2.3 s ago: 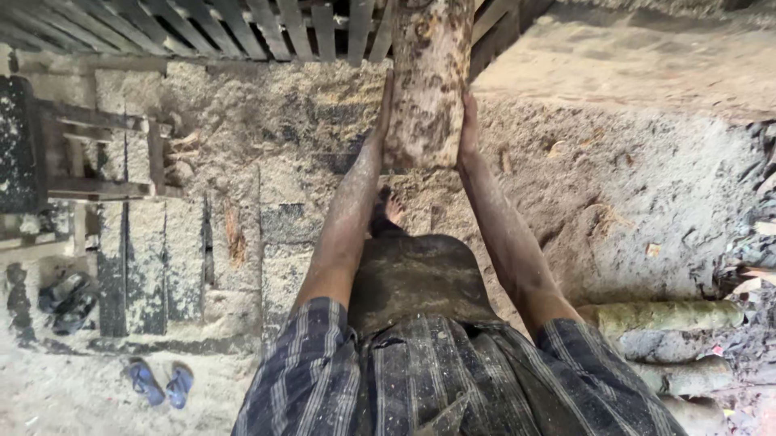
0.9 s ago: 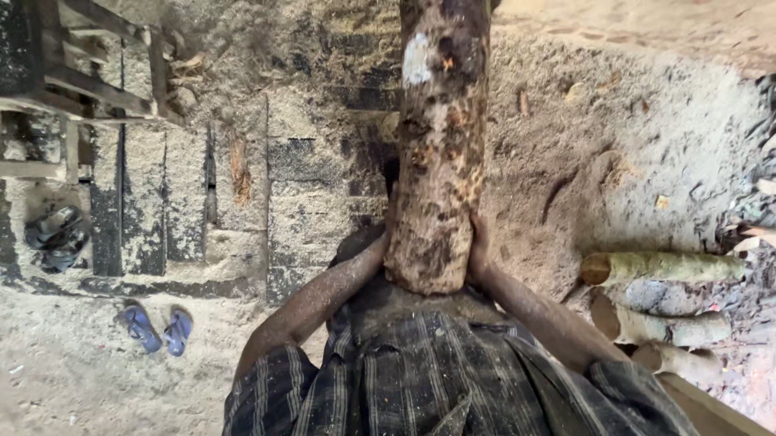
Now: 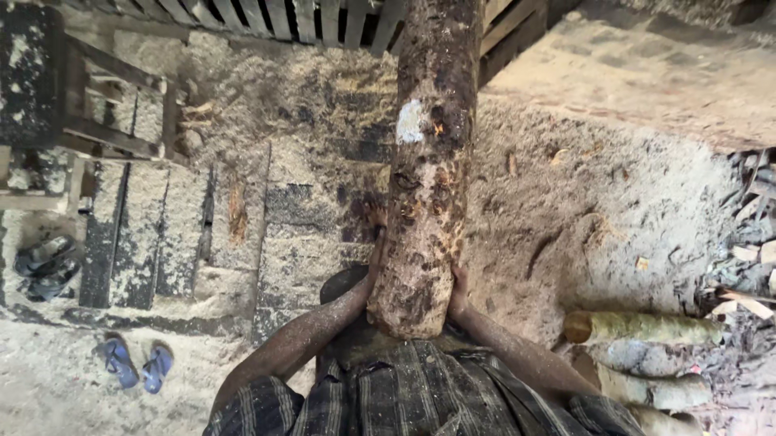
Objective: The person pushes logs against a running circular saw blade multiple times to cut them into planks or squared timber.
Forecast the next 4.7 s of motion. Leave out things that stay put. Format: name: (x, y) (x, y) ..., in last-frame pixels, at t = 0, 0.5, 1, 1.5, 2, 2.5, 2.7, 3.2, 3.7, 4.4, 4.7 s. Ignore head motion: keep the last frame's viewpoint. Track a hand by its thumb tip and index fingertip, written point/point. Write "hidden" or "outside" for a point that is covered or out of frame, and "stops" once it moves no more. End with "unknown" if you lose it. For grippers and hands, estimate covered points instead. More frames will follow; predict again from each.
mottled brown log with peeling bark: (433, 151) (431, 137) (430, 138) (430, 125) (430, 109) (432, 74) (432, 55) outside outside outside outside
left hand: (411, 243)/(428, 238) (415, 250)/(431, 242) (416, 243)/(431, 235) (421, 235)/(433, 226) (423, 224)/(434, 213) (426, 205)/(436, 192) (423, 189)/(434, 177) (428, 135)/(438, 125) (423, 84)/(432, 76) (454, 37)/outside outside
right hand: (456, 267)/(426, 257) (455, 260)/(431, 251) (451, 265)/(423, 253) (454, 252)/(420, 245) (448, 236)/(424, 229) (447, 213)/(425, 209) (449, 198)/(426, 190) (460, 151)/(426, 144) (476, 103)/(429, 101) outside outside

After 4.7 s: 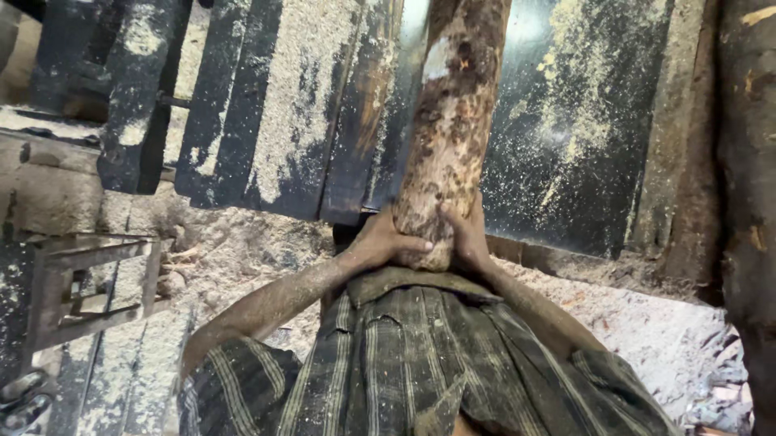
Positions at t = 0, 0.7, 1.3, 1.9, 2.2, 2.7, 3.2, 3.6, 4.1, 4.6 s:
mottled brown log with peeling bark: (452, 121) (450, 81) (440, 39) outside outside outside outside (478, 201) (408, 248) (400, 360)
left hand: (429, 247)/(413, 204) (435, 142)/(418, 122) (400, 118)/(391, 86) (311, 118)/(286, 90) (310, 110)/(289, 81) (326, 117)/(309, 91) (356, 165)/(345, 150) (443, 234)/(441, 234) (377, 291)/(387, 287) outside
right hand: (443, 203)/(470, 176) (461, 100)/(471, 92) (462, 21)/(460, 25) outside (485, 0)/(487, 7) (501, 183)/(512, 183) (547, 229)/(536, 227) (529, 254)/(523, 239) (390, 324)/(425, 288) outside

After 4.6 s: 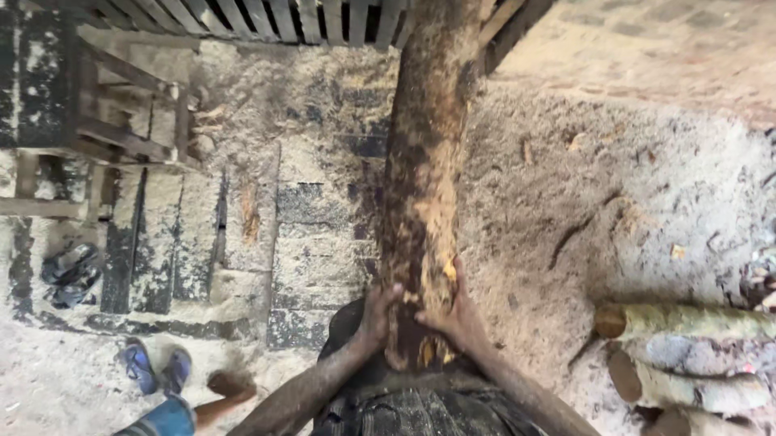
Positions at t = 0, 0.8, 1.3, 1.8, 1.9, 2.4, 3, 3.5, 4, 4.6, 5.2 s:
mottled brown log with peeling bark: (428, 176) (422, 156) (419, 131) (424, 127) (424, 127) (422, 121) (422, 66) outside outside outside outside
left hand: (395, 288)/(409, 278) (401, 300)/(403, 281) (412, 294)/(396, 267) (412, 285)/(401, 256) (412, 284)/(401, 254) (414, 280)/(409, 257) (408, 226)/(404, 204) (408, 180)/(403, 157) (419, 88)/(389, 50) outside (340, 42)/(345, 44)
right hand: (420, 320)/(464, 255) (422, 330)/(462, 264) (426, 322)/(466, 259) (425, 312)/(465, 250) (425, 310)/(465, 248) (425, 297)/(468, 235) (421, 252)/(466, 192) (416, 199)/(465, 140) (418, 110)/(470, 49) outside outside

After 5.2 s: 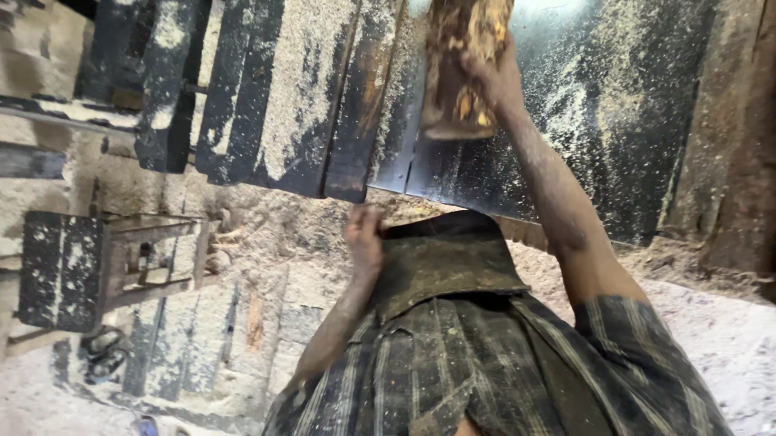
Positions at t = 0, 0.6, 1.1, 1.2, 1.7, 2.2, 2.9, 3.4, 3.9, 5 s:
mottled brown log with peeling bark: (466, 63) (537, 33) (537, 33) (537, 33) (503, 200) (472, 295) (398, 380) (395, 380) (398, 347) (391, 275)
long dark metal fence plate: (364, 99) (352, 103) (361, 103) (365, 100) (410, 53) stops
left hand: (372, 203)/(375, 202) (343, 203)/(316, 202) (378, 235)/(342, 212) (403, 247)/(379, 220) (457, 232)/(469, 244) (438, 332)/(455, 333) outside outside/(365, 435) outside/(363, 418) (370, 408)/(363, 352)
right hand: (467, 58)/(507, 28) (437, 61)/(447, 47) (347, 163)/(372, 118) (366, 165)/(381, 118) (479, 214)/(529, 169) (478, 302)/(516, 268) (402, 371)/(439, 333) (405, 368)/(444, 332) (409, 359)/(444, 319) (404, 285)/(433, 262)

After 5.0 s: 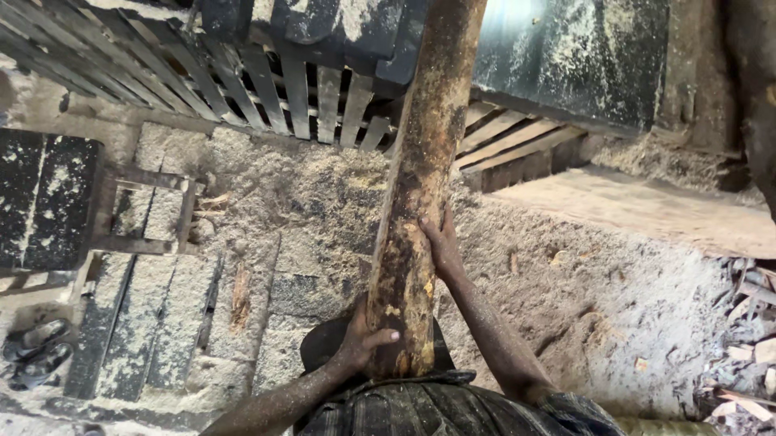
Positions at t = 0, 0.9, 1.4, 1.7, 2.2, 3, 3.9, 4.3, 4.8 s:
mottled brown log with peeling bark: (420, 188) (437, 125) (456, 60) (481, 6) outside outside hidden hidden hidden
gray-green knotty log: (754, 85) (754, 85) (754, 85) (754, 85) (754, 85) (754, 85) (703, 239) (648, 176) (556, 129)
left hand: (397, 334)/(383, 291) (416, 263)/(402, 229) (428, 205)/(398, 158) (425, 168)/(417, 131) (431, 98)/(433, 50) outside (437, 93)/(406, 60) (722, 215)/(740, 179) (648, 211)/(680, 160)
right hand: (422, 218)/(445, 202) (438, 276)/(447, 252) (448, 237)/(442, 230) (460, 185)/(456, 179) (487, 74)/(484, 77) outside outside (773, 270)/(756, 270) (614, 201)/(573, 192)

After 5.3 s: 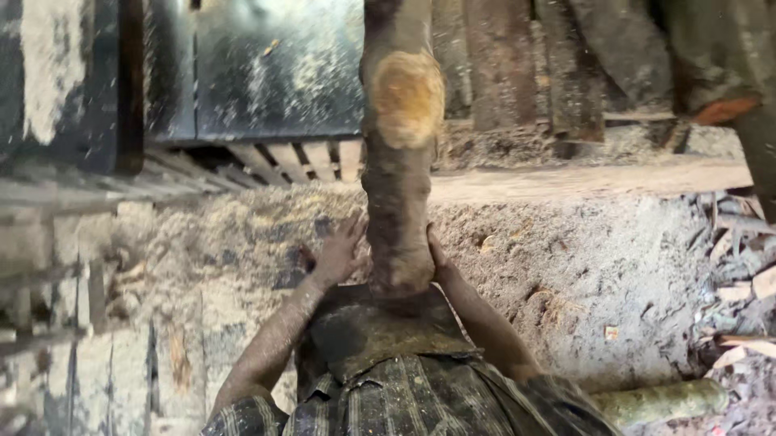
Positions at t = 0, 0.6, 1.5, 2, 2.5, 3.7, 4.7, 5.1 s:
gray-green knotty log: (400, 139) (403, 128) (355, 237) (348, 330) (352, 365) (346, 301) (335, 240) (335, 234)
left hand: (372, 261)/(362, 216) (347, 198)/(382, 194) (302, 373)/(343, 377) outside outside outside (262, 389)/(309, 373) (260, 362)/(307, 352)
right hand: (431, 220)/(398, 224) (435, 193)/(397, 201) (357, 395)/(366, 364) outside outside outside outside/(334, 374) (269, 427)/(321, 347)

